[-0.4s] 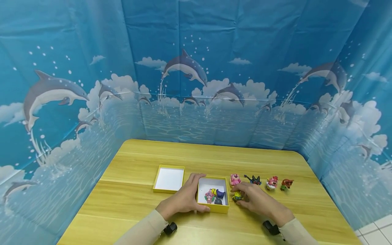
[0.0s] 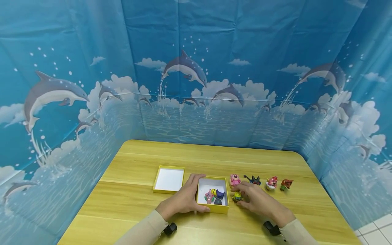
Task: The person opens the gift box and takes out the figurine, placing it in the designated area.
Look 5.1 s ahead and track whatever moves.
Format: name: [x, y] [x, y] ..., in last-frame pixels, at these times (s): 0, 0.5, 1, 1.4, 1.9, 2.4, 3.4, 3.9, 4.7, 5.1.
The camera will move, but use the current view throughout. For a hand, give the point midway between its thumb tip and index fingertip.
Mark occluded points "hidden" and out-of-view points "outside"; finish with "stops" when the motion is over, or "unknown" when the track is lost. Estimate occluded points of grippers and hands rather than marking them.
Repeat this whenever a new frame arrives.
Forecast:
small pink figurine: [209, 197] [209, 197] [209, 197] [209, 197] [209, 197] [209, 197] [208, 196] [207, 194] [213, 185] [220, 184]
right hand: [239, 198] [241, 192] [233, 186] [225, 188] [218, 192] [215, 196] [213, 200] [213, 198] [216, 187] [223, 185]

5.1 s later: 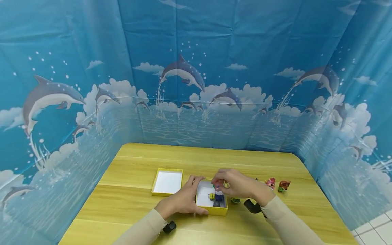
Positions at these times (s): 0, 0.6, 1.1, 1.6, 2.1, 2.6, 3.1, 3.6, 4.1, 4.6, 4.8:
small pink figurine: [219, 186] [229, 184] [235, 184] [241, 185] [246, 190] [251, 195] [254, 198] [254, 200] stops
right hand: [222, 186] [230, 186] [237, 185] [243, 187] [249, 192] [254, 197] [257, 199] stops

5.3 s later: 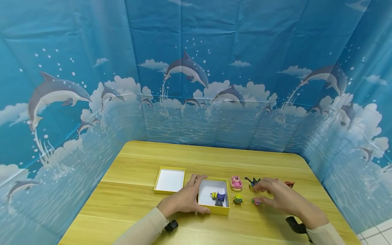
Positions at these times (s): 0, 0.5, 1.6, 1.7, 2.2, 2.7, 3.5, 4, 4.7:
yellow and purple figurine: [218, 197] [218, 197] [218, 197] [218, 197] [218, 197] [213, 194] [214, 191] [214, 189] [216, 189]
right hand: [259, 198] [249, 193] [220, 191] [218, 192] [215, 198] [214, 200] [212, 195] [213, 193] [215, 193]

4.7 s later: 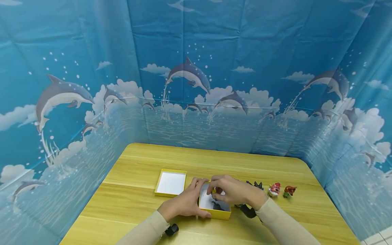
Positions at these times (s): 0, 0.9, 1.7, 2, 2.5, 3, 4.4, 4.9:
yellow and purple figurine: [217, 191] [220, 191] [223, 191] [225, 191] [228, 190] [233, 190] [249, 189] [259, 190]
right hand: [216, 196] [220, 196] [224, 192] [225, 192] [231, 191] [236, 191] [253, 188] [264, 189]

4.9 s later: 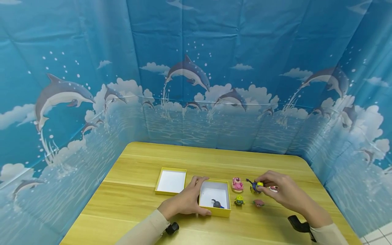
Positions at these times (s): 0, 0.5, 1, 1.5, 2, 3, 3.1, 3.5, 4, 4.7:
yellow and purple figurine: [258, 187] [267, 191] [274, 196] [277, 202] stops
right hand: [263, 186] [272, 190] [279, 196] [283, 200] [283, 202] [284, 204] [284, 204] [282, 201] [276, 197] [254, 195]

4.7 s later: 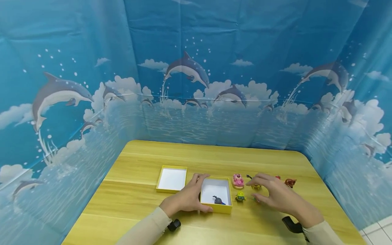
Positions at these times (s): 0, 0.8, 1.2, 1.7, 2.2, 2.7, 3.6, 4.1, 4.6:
dark gray figurine: [218, 201] [218, 201] [218, 201] [218, 201] [218, 198] [218, 197] [217, 192] [218, 188] [221, 184]
right hand: [255, 191] [228, 193] [221, 195] [220, 201] [221, 202] [220, 199] [218, 192] stops

